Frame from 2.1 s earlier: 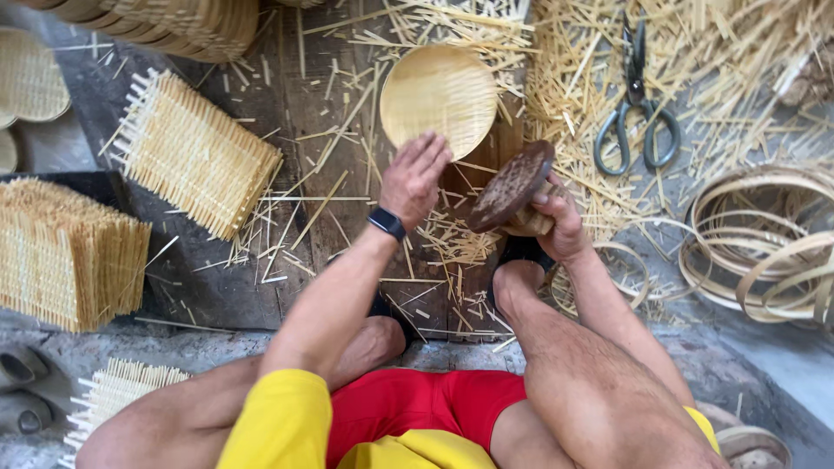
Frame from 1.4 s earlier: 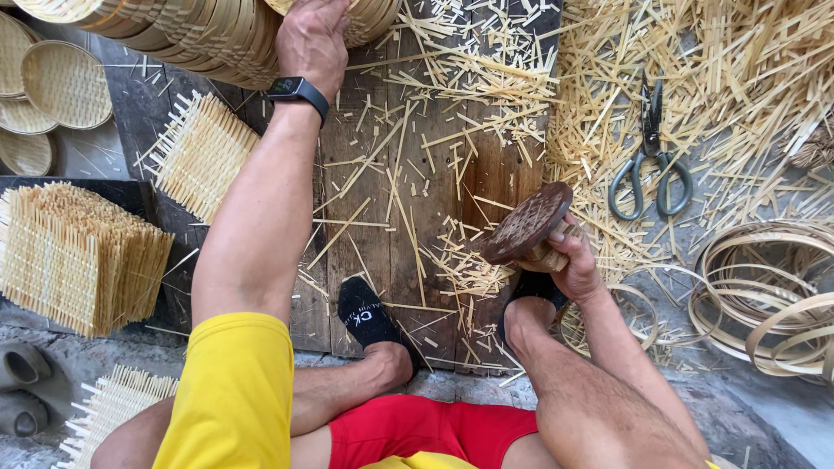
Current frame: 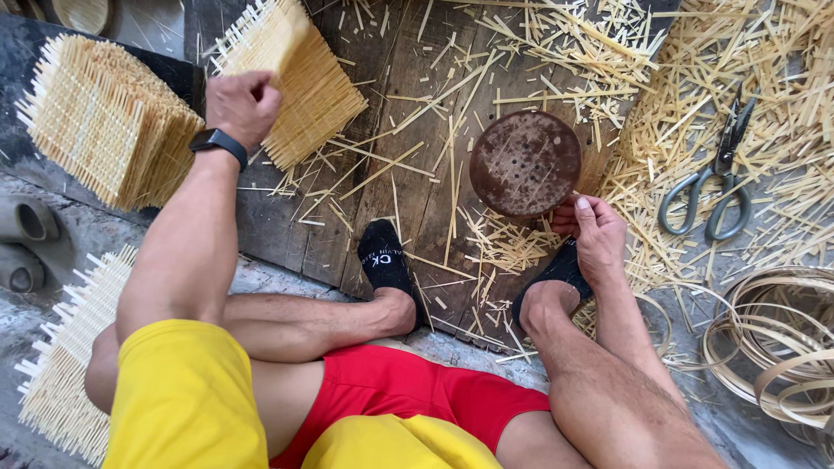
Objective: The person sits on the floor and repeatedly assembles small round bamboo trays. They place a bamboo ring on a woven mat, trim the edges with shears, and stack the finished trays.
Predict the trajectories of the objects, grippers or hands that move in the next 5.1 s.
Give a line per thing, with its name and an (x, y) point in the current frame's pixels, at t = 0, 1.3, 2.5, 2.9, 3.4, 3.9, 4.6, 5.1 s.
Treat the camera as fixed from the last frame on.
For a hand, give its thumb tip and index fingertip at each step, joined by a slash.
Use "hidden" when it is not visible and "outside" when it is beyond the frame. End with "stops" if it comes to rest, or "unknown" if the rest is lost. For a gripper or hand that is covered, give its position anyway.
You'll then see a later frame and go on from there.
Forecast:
woven bamboo mat: (267, 46) (332, 102) (532, 178) (534, 189) stops
thin bamboo ring: hidden hidden hidden hidden outside (649, 324) (587, 255) (542, 219)
left hand: (279, 89)/(288, 85) (342, 146)/(336, 103) (468, 170)/(462, 156) (434, 156)/(412, 128) (483, 159)/(479, 133) (608, 227)/(619, 233) (508, 131)/(550, 168) (510, 122)/(489, 153)
right hand: (580, 200)/(567, 199) (579, 201)/(567, 198) (570, 196)/(581, 188) (780, 329)/(810, 336) (827, 420)/(833, 424) (694, 295)/(743, 269) (643, 160)/(640, 154) (642, 165)/(631, 216)

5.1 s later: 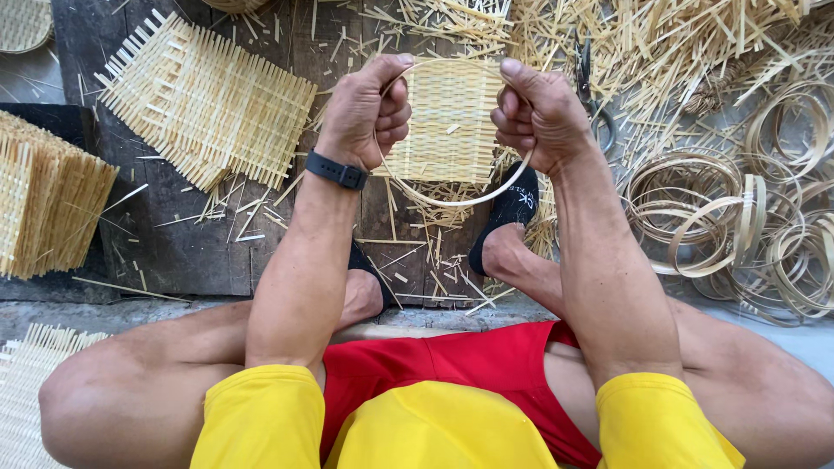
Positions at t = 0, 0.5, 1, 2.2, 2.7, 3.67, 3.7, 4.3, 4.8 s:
woven bamboo mat: (443, 121) (443, 121) (443, 121) (443, 121) (443, 121) (454, 111) (452, 111) (443, 130) (453, 103)
thin bamboo ring: (452, 133) (439, 119) (437, 131) (433, 126) (435, 129) (446, 129) (445, 128) (442, 136) hidden
left hand: (402, 55)/(394, 85) (389, 101)/(385, 97) (390, 127)/(382, 120) (386, 125)/(379, 117) (392, 119)/(383, 118) (447, 76)/(443, 78) (447, 76)/(443, 80) (448, 88)/(439, 91) (415, 172)/(422, 164)
right hand: (510, 64)/(516, 110) (490, 114)/(493, 112) (483, 125)/(487, 119) (480, 115)/(482, 114) (482, 121)/(485, 115) (421, 171)/(434, 108) (426, 160)/(442, 104) (469, 66)/(475, 89) (592, 153)/(609, 146)

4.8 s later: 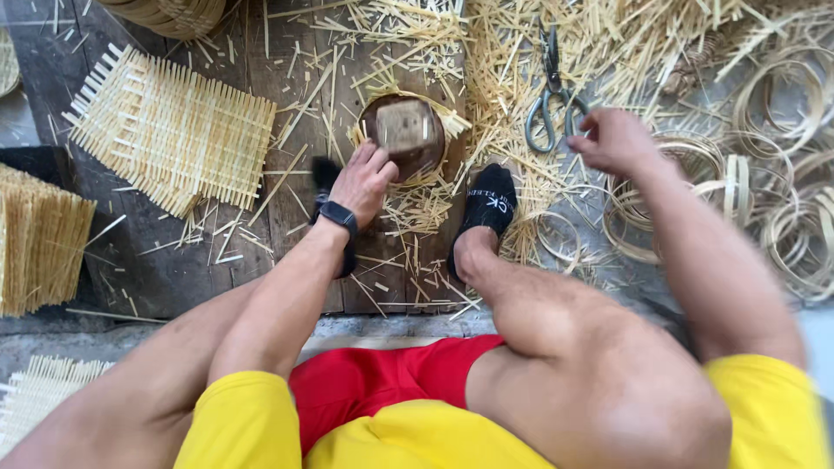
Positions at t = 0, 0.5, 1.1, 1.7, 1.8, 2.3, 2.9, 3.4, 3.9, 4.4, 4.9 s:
round wooden mold with block handle: (403, 135) (405, 126) (408, 126) (417, 132) stops
metal shears: (554, 91) (553, 104) (462, 154) (491, 142) (499, 140) (482, 127) (491, 131) (487, 125) (480, 120) (484, 126) (488, 125)
left hand: (385, 178)/(389, 170) (433, 150)/(411, 101) (432, 158)/(390, 104) (431, 172)/(412, 110) (430, 175)/(416, 111) (436, 174)/(431, 116) (419, 166)/(406, 108) (410, 174)/(429, 122) (432, 171)/(413, 99) (417, 179)/(429, 103) (419, 173)/(406, 99)
right hand: (566, 143)/(585, 133) (540, 150)/(557, 136) (451, 179)/(465, 191) (517, 157)/(530, 155) (510, 155)/(533, 151) (501, 151)/(522, 133) (511, 139)/(523, 135) (503, 143)/(527, 133) (496, 146)/(522, 126) (502, 146)/(521, 138) (512, 139)/(528, 141)

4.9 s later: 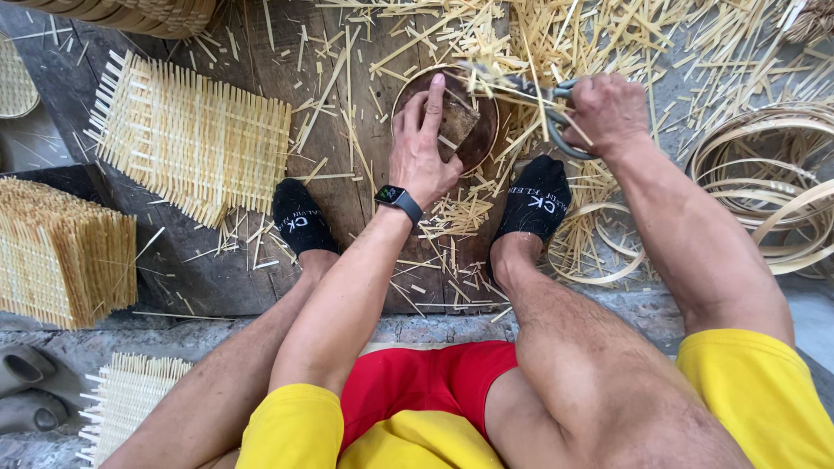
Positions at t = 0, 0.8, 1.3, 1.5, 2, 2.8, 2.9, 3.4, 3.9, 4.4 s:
round wooden mold with block handle: (448, 121) (449, 129) (458, 141) (458, 141) (458, 141) (458, 119) (458, 120) (480, 131) (510, 154) (503, 152)
metal shears: (540, 95) (531, 100) (646, 60) stops
woven bamboo mat: hidden hidden hidden hidden hidden hidden hidden (456, 109) (416, 117) (421, 67)
thin bamboo ring: (446, 121) (448, 129) (458, 140) (458, 140) (458, 140) (458, 121) (458, 122) (462, 123) (416, 117) (417, 67)
left hand: (454, 159)/(434, 76) (437, 168)/(485, 111) (441, 85)/(437, 81) (463, 91)/(458, 79) (410, 94)/(403, 95) (437, 162)/(440, 158) (443, 163)/(446, 161) (444, 150)/(434, 112) (365, 74)/(368, 120) (427, 127)/(441, 106)
right hand: (571, 101)/(592, 101) (557, 115)/(576, 95) (582, 123)/(605, 92) (499, 133)/(504, 131) (612, 57)/(595, 60) (495, 150)/(496, 152) (492, 150)/(495, 153) (475, 155)/(507, 111) (538, 172)/(509, 137) (543, 164)/(511, 145)

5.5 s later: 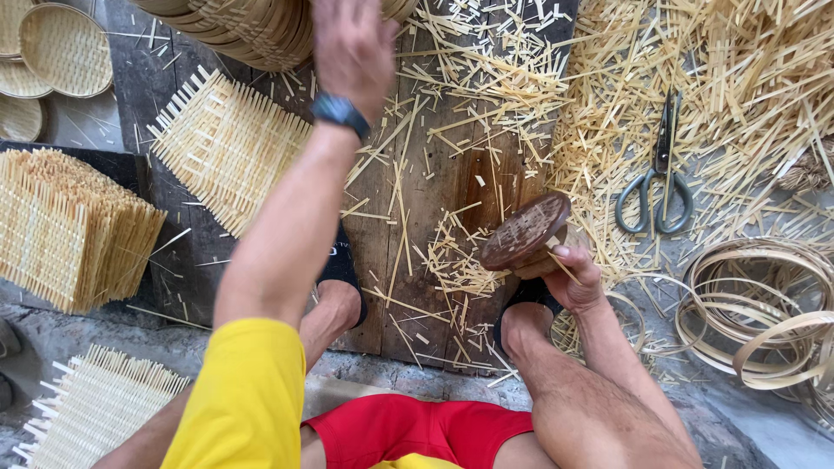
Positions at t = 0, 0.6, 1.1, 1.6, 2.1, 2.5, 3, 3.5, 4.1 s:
round wooden mold with block handle: (526, 234) (479, 175) (477, 173) (477, 173) hidden hidden hidden hidden hidden
woven bamboo mat: (254, 150) (254, 150) (265, 147) (366, 135) (482, 169) (476, 180) (472, 180) (481, 186) (481, 186)
thin bamboo ring: hidden hidden hidden hidden hidden hidden hidden outside (595, 264)
left hand: (406, 40)/outside (405, 133)/(392, 105) (339, 187)/(285, 145) (396, 183)/(405, 159) (433, 188)/(409, 163) (428, 194)/(415, 175) (442, 257)/(474, 218) (473, 260)/(483, 200) (548, 198)/(565, 207)
right hand: (561, 252)/(534, 226) (521, 207)/(514, 213) (519, 225)/(517, 224) (550, 208)/(531, 208) (525, 197)/(534, 188) (523, 208)/(531, 204) (589, 238)/(598, 231) outside (665, 267)/(701, 238)

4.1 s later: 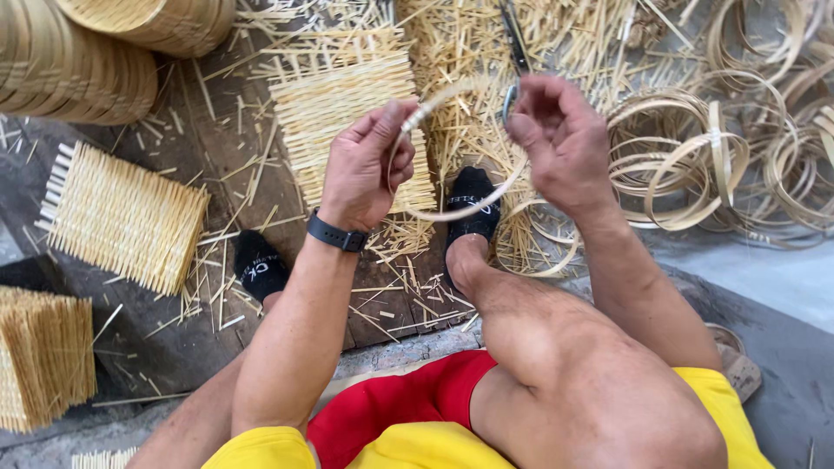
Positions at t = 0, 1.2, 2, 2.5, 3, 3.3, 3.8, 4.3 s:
woven bamboo mat: (345, 124) (345, 124) (345, 124) (345, 124) (345, 124) (345, 124) (345, 124) (366, 108)
thin bamboo ring: (456, 149) (384, 135) (356, 123) (366, 137) (364, 134) (365, 136) (369, 134) (372, 128)
left hand: (391, 107)/(414, 112) (285, 85)/(327, 97) (283, 116)/(286, 119) (317, 145)/(309, 142) (317, 143)/(308, 141) (318, 145)/(310, 141) (319, 143)/(312, 140) (348, 77)/(348, 71)
right hand: (505, 122)/(521, 83) (464, 59)/(440, 95) (420, 99)/(418, 92) (414, 117)/(414, 111) (415, 113)/(415, 108) (416, 113)/(416, 111) (415, 113)/(420, 107) (366, 182)/(343, 120)

